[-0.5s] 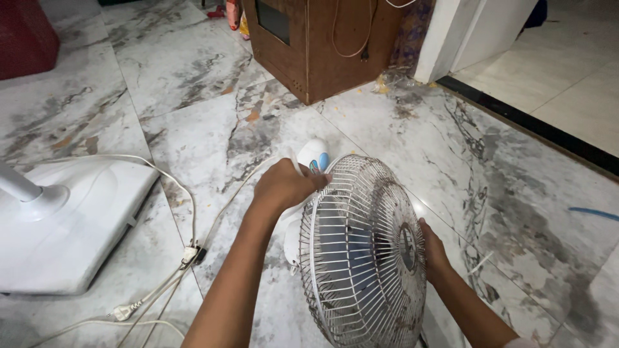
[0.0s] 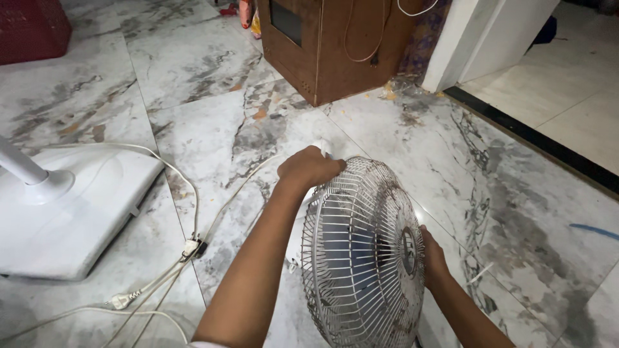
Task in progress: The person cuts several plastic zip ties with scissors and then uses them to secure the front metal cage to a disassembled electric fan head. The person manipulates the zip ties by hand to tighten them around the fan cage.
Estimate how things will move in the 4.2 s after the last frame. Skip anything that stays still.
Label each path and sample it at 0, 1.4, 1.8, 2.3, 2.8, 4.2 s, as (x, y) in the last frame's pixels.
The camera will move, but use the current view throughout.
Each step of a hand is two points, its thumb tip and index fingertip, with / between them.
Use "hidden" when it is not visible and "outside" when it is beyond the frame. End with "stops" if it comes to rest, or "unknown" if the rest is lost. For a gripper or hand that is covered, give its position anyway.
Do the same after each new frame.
white fan head with rear cage: (309, 198) (305, 197) (306, 190) (297, 182) (283, 195) (280, 198)
front metal fan cage: (377, 255) (374, 253) (371, 254) (370, 258) (372, 260) (368, 264)
white plastic zip tie: (481, 274) (468, 271) (469, 267) (435, 246) (357, 200) (351, 190)
left hand: (342, 166)/(324, 166) (327, 166)/(321, 168) (323, 174)/(308, 173) (309, 200)/(305, 201) (310, 209)/(305, 212) (293, 211)/(281, 200)
right hand: (423, 228)/(405, 231) (466, 252)/(475, 262) (467, 269)/(471, 269) (484, 251)/(488, 256) (364, 202)/(363, 198) (350, 195)/(347, 193)

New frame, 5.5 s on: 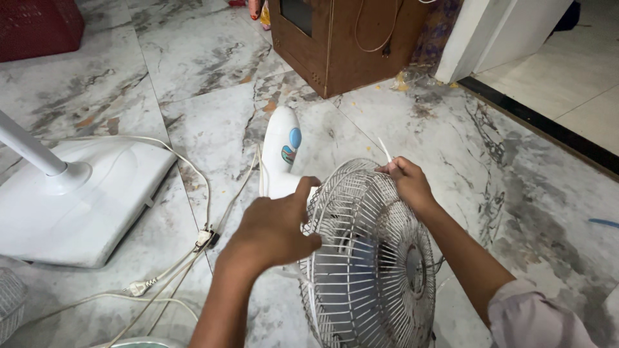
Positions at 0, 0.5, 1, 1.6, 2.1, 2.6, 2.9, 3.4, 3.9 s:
white plastic zip tie: (386, 153) (388, 159) (402, 185) (397, 175) (385, 174) (363, 179) (364, 176) (356, 152) (333, 161)
left hand: (321, 241)/(317, 190) (335, 204)/(328, 196) (346, 190)/(344, 185) (341, 182)/(353, 179) (353, 190)/(352, 178) (343, 181)/(345, 169) (336, 172)/(338, 158) (347, 149)/(338, 139) (337, 168)/(333, 153)
right hand: (390, 165)/(384, 174) (392, 167)/(385, 173) (404, 192)/(406, 200) (408, 184)/(417, 194) (389, 180)/(388, 181) (375, 184)/(375, 186) (368, 180)/(377, 179) (356, 160)/(352, 156) (371, 168)/(372, 166)

